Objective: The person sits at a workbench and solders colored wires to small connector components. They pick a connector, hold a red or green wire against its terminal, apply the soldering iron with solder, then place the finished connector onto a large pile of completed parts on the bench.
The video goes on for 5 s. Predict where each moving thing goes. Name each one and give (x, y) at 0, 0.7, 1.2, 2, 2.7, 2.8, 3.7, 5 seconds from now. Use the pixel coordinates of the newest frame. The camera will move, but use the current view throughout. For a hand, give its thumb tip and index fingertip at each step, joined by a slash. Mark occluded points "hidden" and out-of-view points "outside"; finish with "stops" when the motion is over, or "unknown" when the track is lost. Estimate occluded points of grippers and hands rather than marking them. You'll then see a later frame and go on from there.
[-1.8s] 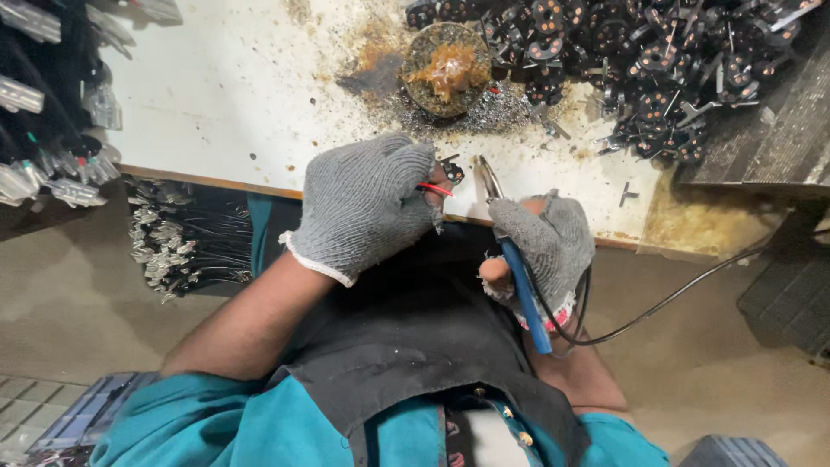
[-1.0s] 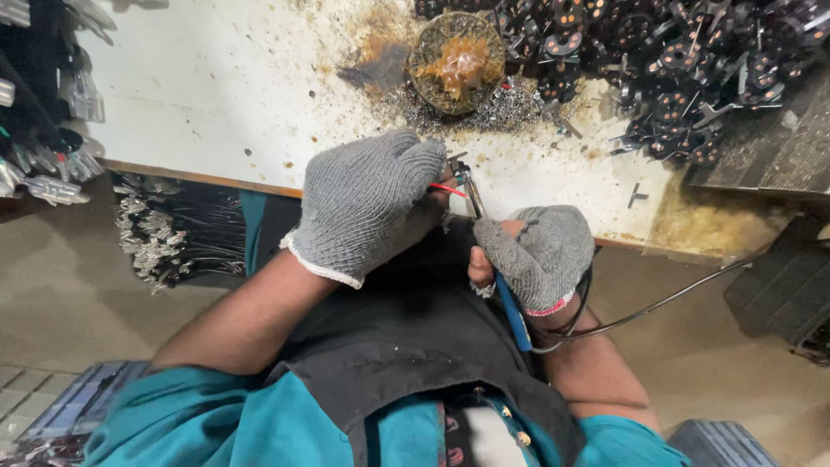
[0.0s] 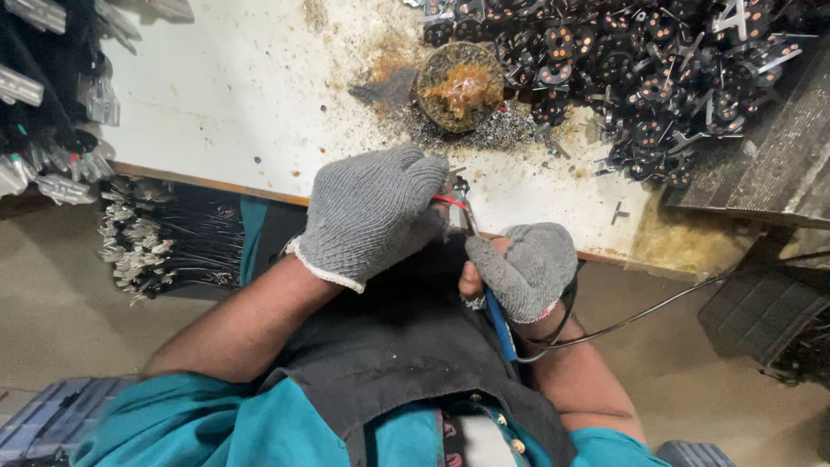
blue-handled soldering iron: (488, 278) (552, 245) (530, 203) (536, 228) (541, 227) (539, 229) (566, 213) (548, 221)
small round black connector: (458, 183) (459, 183) (460, 186) (461, 183) (457, 175) (457, 177) (399, 13) outside
black cable with red and green wires: (436, 197) (438, 193) (439, 193) (444, 214) (423, 216) (424, 217) (368, 70) (336, 90)
left hand: (438, 209)/(433, 186) (440, 202)/(437, 181) (447, 209)/(435, 176) (433, 222)/(432, 210) (429, 231)/(434, 214) (437, 232)/(435, 222) (405, 86)/(380, 74) (402, 100)/(366, 103)
right hand: (466, 255)/(473, 239) (516, 240)/(550, 185) (480, 191)/(520, 162) (461, 221)/(525, 196) (464, 232)/(541, 195) (460, 237)/(541, 205) (499, 190)/(527, 189) (491, 190)/(501, 187)

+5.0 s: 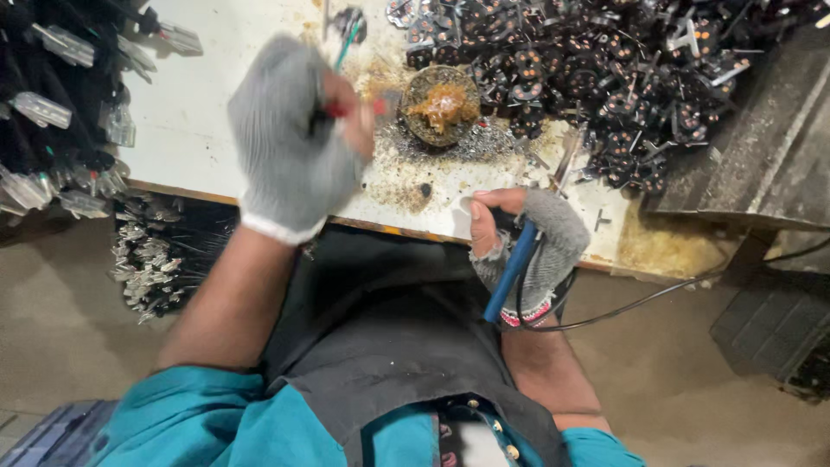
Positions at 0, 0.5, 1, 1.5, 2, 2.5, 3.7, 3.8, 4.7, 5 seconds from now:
blue-handled soldering iron: (532, 228) (523, 239) (492, 230) (482, 232) (480, 235) (496, 294) (484, 295) (485, 296) (508, 242) (497, 229)
small round black connector: (349, 25) (449, 215) (433, 212) stops
black cable with red and green wires: (328, 110) (401, 249) (404, 216) (406, 213) (411, 210) (413, 214) (413, 221) (414, 220) stops
left hand: (388, 118)/(356, 122) (424, 286)/(410, 268) (414, 222)/(403, 212) (420, 222)/(409, 209) (423, 219)/(415, 205) (423, 217)/(415, 206) (425, 223)/(420, 205) (426, 222)/(421, 203) (421, 216)/(417, 200) (420, 219)/(414, 206)
right hand: (476, 200)/(486, 197) (456, 221)/(469, 211) (441, 234)/(442, 200) (427, 237)/(441, 195) (432, 240)/(445, 200) (464, 273)/(473, 256) (458, 288)/(457, 270) (456, 286)/(457, 280) (477, 223)/(501, 198) (456, 229)/(485, 204)

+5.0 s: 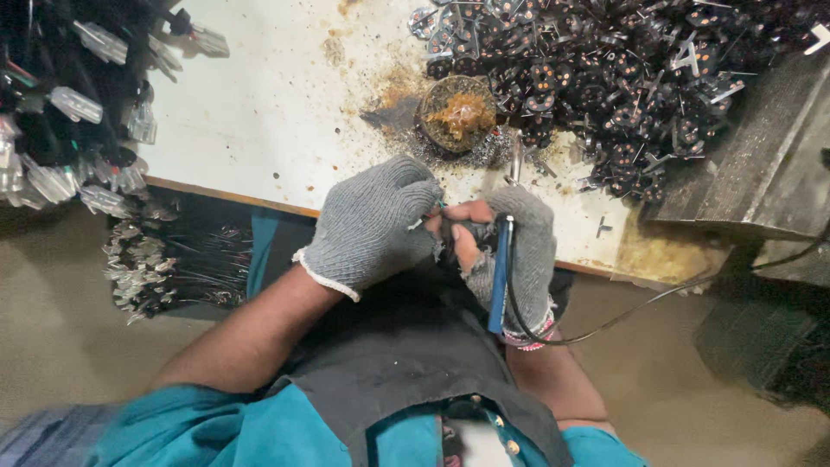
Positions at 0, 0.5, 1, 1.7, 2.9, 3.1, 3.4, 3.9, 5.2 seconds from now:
blue-handled soldering iron: (504, 233) (498, 233) (554, 244) (634, 182) (675, 205) (557, 238) (547, 244) (515, 266) (499, 237)
black cable with red and green wires: (427, 218) (371, 222) hidden hidden hidden hidden hidden hidden hidden
small round black connector: hidden hidden hidden hidden hidden (466, 233) (464, 233) (452, 232) (454, 207)
left hand: (429, 223)/(424, 210) (353, 240)/(360, 211) (471, 128)/(489, 63) (427, 234)/(422, 215) (448, 244)/(444, 214) (454, 258)/(455, 209) (454, 249)/(454, 209) (429, 247)/(433, 225) (48, 64)/outside
right hand: (463, 233)/(494, 209) (455, 225)/(481, 206) (502, 217)/(554, 210) (583, 151)/(638, 142) (597, 195)/(619, 187) (498, 247)/(518, 236) (474, 239)/(492, 227) (466, 230)/(482, 236) (449, 214)/(467, 203)

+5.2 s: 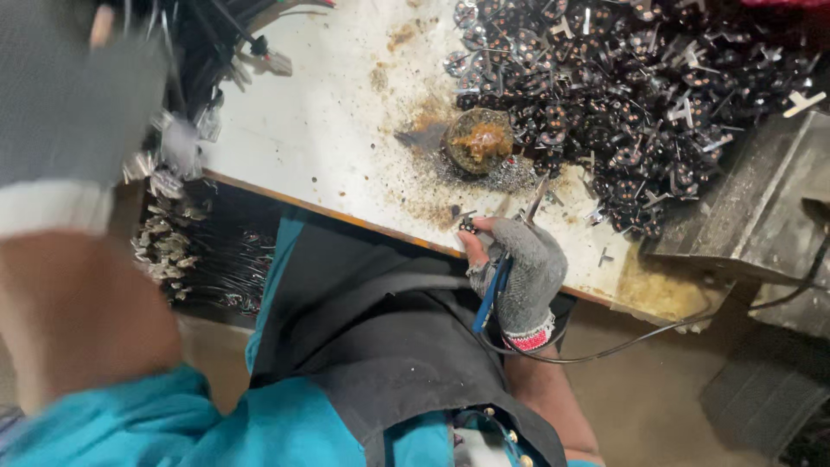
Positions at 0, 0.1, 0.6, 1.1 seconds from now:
blue-handled soldering iron: (507, 257) (509, 268) (553, 332) (531, 322)
black cable with red and green wires: (162, 84) (173, 234) (387, 302) (416, 282)
left hand: (157, 67)/outside (224, 176)/(205, 67) (324, 336)/(387, 294) (455, 305)/(451, 278)
right hand: (463, 232)/(481, 222) (460, 243)/(482, 231) (478, 308)/(480, 298) (467, 298)/(470, 292)

